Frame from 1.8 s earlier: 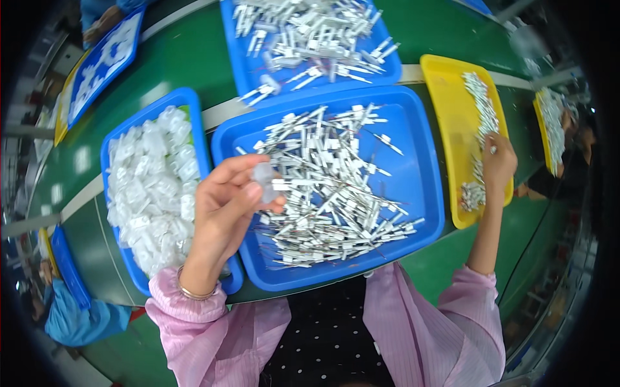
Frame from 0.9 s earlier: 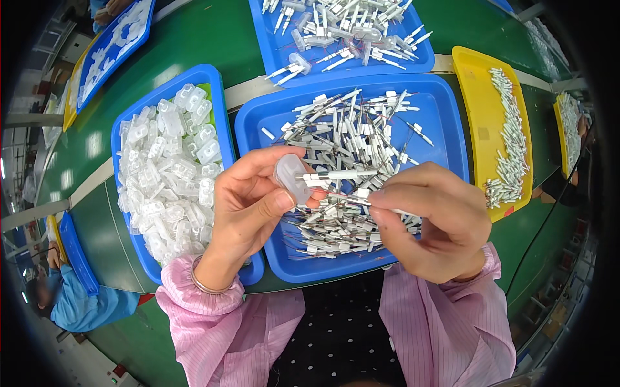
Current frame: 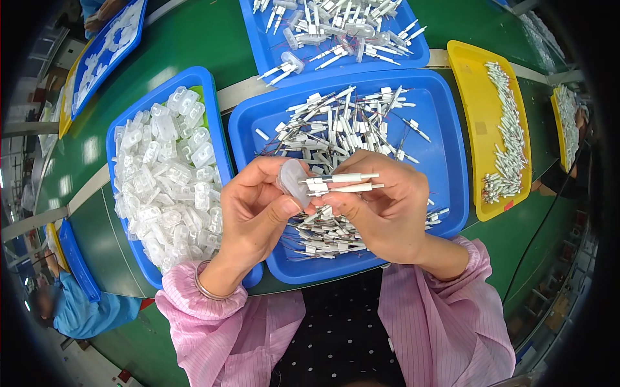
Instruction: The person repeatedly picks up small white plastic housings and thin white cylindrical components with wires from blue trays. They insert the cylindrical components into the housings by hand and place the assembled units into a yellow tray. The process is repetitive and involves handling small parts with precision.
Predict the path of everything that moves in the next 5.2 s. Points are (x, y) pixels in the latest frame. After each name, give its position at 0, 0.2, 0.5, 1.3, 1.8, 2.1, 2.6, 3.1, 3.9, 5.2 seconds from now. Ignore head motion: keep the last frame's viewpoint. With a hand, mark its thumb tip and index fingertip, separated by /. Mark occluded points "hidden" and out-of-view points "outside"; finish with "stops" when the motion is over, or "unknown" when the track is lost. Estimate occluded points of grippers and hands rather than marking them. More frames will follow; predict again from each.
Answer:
translucent plastic housing: (294, 183) (296, 186) (300, 189) (322, 112) hidden hidden hidden hidden hidden hidden
white cylindrical component with wires: (341, 179) (345, 183) (347, 190) hidden hidden hidden hidden hidden hidden hidden
translucent plastic housing: hidden hidden hidden hidden hidden (217, 138) (247, 154) (273, 179) (289, 189) (270, 175)
white cylindrical component with wires: hidden hidden hidden hidden hidden hidden (351, 129) (351, 171) (326, 194) (303, 169)
left hand: (293, 201)/(297, 164) (302, 207)/(290, 169) (306, 215)/(301, 169) (220, 146)/(206, 121) (154, 169)/(150, 157) (216, 155)/(204, 142) (241, 160)/(250, 122) (262, 192)/(278, 142) (286, 202)/(294, 162) (273, 187)/(267, 158)
right hand: (326, 200)/(327, 186) (322, 195)/(329, 191) (334, 209)/(342, 186) (348, 111)/(349, 104) (317, 59)/(307, 51) (333, 124)/(324, 117) (338, 140)/(351, 136) (348, 175)/(352, 166) (348, 195)/(345, 185) (505, 129)/(503, 123)

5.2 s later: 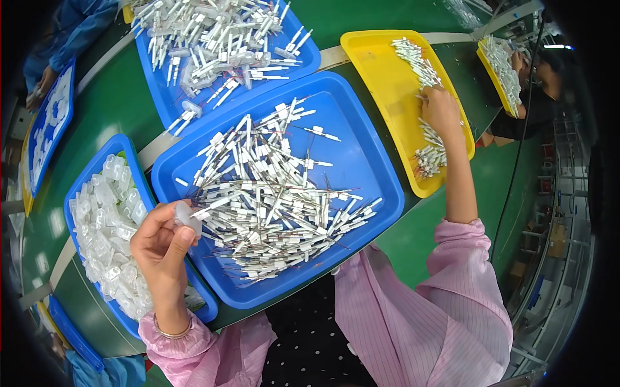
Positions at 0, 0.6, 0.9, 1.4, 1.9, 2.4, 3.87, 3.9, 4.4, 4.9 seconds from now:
translucent plastic housing: (187, 219) (182, 212) (179, 220) (187, 227) (191, 221) (199, 222) hidden hidden hidden hidden
white cylindrical component with wires: (213, 206) (202, 202) (201, 211) (223, 219) (220, 202) (233, 207) hidden hidden hidden hidden
white cylindrical component with wires: hidden (312, 156) (248, 218) (245, 237) (228, 210) (233, 218) hidden hidden hidden hidden
translucent plastic housing: hidden hidden hidden hidden hidden hidden (170, 197) (171, 196) (166, 210) (180, 213)
left hand: (190, 228)/(182, 204) (182, 228)/(184, 193) (178, 236)/(180, 195) (194, 243)/(183, 203) (195, 238)/(193, 211) (204, 236)/(196, 223) (169, 210)/(162, 175) (171, 208)/(164, 172) (173, 216)/(159, 185) (167, 216)/(182, 188)
right hand: (429, 100)/(426, 94) (316, 166)/(307, 150) (252, 221)/(238, 212) (250, 237)/(231, 226) (224, 221)/(217, 211) (220, 224)/(220, 219) (236, 148)/(232, 146) (236, 148)/(233, 145) (242, 189)/(233, 174) (236, 200)/(232, 181)

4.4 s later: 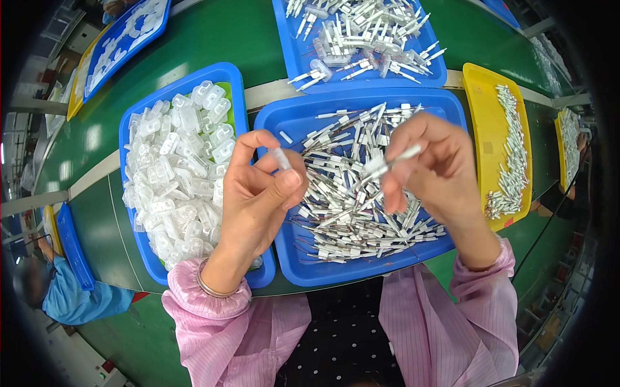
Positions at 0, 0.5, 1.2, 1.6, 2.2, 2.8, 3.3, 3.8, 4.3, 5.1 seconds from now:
translucent plastic housing: (281, 160) (301, 168) (298, 226) (292, 215) (302, 181) (305, 193) (317, 201) (317, 205) (324, 202) (302, 177)
white cylindrical component with wires: (387, 164) (361, 159) (356, 192) (342, 219) (370, 188) (368, 201) (350, 205) (343, 206) (345, 206) (323, 186)
left hand: (289, 169)/(280, 131) (287, 166)/(311, 144) (305, 198)/(332, 223) (329, 223)/(319, 232) (309, 191)/(323, 153) (304, 205)/(322, 162) (316, 218)/(328, 170) (320, 226)/(321, 188) (324, 223)/(324, 191) (303, 192)/(299, 161)
right hand: (398, 171)/(392, 154) (373, 177)/(376, 158) (379, 200)/(371, 193) (383, 246)/(372, 231) (386, 197)/(384, 183) (384, 202)/(385, 191) (376, 210)/(376, 200) (359, 203)/(359, 201) (363, 205)/(364, 206) (504, 170)/(506, 168)

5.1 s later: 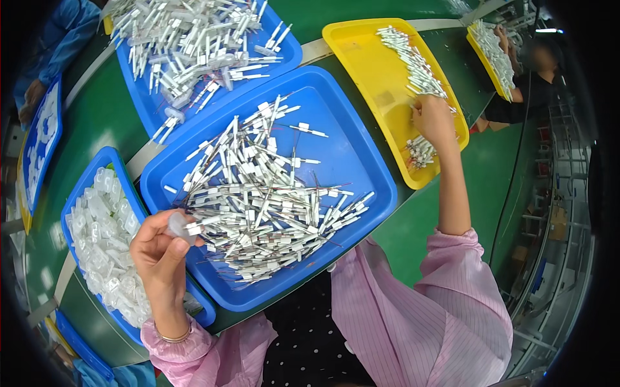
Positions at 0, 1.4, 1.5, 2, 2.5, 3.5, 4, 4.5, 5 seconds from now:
white cylindrical component with wires: (201, 225) (206, 222) (206, 221) (209, 224) (216, 217) (215, 218) (216, 221) (220, 219) (214, 215)
white cylindrical component with wires: hidden (235, 228) (229, 245) (213, 255) (224, 228) (222, 232) (219, 227) (225, 230) (218, 227)
left hand: (182, 240)/(176, 212) (188, 249)/(165, 205) (189, 249)/(164, 204) (189, 251)/(167, 205) (196, 249)/(183, 223) (194, 250)/(189, 228) (195, 250)/(184, 227) (191, 242)/(190, 223) (182, 239)/(183, 220)
right hand: (420, 111)/(421, 107) (247, 234)/(248, 221) (245, 250)/(245, 236) (232, 262)/(231, 249) (218, 240)/(206, 229) (222, 228)/(208, 225) (216, 241)/(211, 233) (210, 235)/(209, 230) (209, 243)/(203, 225)

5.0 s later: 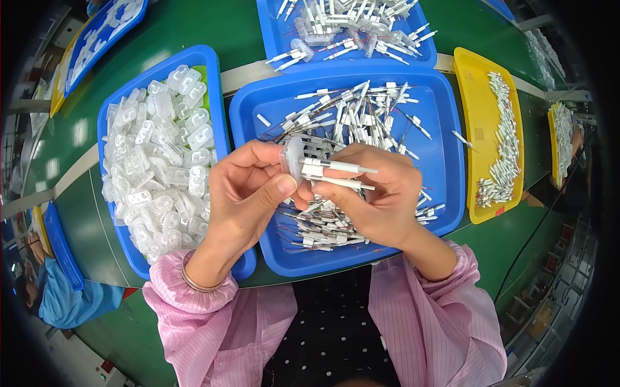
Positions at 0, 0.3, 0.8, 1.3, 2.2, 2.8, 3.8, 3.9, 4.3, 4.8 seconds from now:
translucent plastic housing: (293, 160) (309, 172) (317, 174) hidden hidden hidden hidden hidden hidden hidden
white cylindrical component with wires: (339, 166) (326, 176) hidden hidden hidden hidden hidden hidden hidden hidden
white cylindrical component with wires: (339, 181) (326, 185) hidden hidden hidden hidden hidden hidden hidden hidden
white cylindrical component with wires: (463, 139) (463, 139) (463, 139) (462, 132) (459, 120) (487, 140) stops
translucent plastic housing: hidden hidden hidden hidden (290, 154) (295, 162) (297, 174) (296, 175) (301, 180) (307, 181)
white cylindrical component with wires: (418, 125) (418, 125) (418, 125) (418, 125) (418, 125) hidden (375, 187) (374, 187) (381, 190) (335, 186)
left hand: (288, 177)/(293, 156) (304, 196)/(304, 165) (314, 197)/(310, 170) (177, 128)/(150, 123) (282, 162)/(291, 122) (287, 168)/(295, 132) (282, 184)/(297, 130) (283, 187)/(299, 135) (290, 193)/(313, 158) (302, 201)/(309, 161)
right hand: (317, 194)/(323, 172) (337, 184)/(342, 167) (341, 173)/(345, 171) (346, 2)/(354, 2) (463, 130)/(463, 123) (422, 134)/(421, 129) (378, 193)/(378, 176) (377, 195)/(376, 179) (378, 199)/(374, 186) (344, 187)/(345, 181)

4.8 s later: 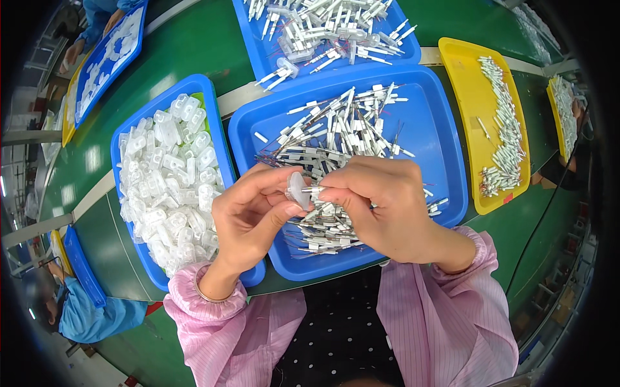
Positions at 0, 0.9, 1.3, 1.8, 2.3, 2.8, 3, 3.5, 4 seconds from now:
translucent plastic housing: (298, 191) (288, 181) (289, 178) (283, 175) (282, 185) (278, 181) (283, 183) stops
white cylindrical component with wires: (320, 193) (311, 182) (311, 179) (305, 171) (309, 184) (312, 179) (315, 183) (318, 184) (317, 188)
white cylindrical component with wires: hidden hidden hidden (406, 155) (363, 181) (349, 207) (349, 211) (324, 219) (326, 224)
left hand: (296, 209)/(299, 172) (289, 195)/(286, 164) (289, 192)/(287, 161) (275, 188)/(288, 153) (275, 202)/(289, 161) (276, 199)/(284, 158) (275, 195)/(291, 161) stops
right hand: (334, 192)/(332, 187) (407, 104)/(398, 97) (372, 109)/(366, 105) (393, 167)/(390, 147) (359, 187)/(355, 176) (343, 210)/(352, 199) (348, 221)/(348, 202) (342, 246)/(326, 230) (342, 247)/(327, 234)

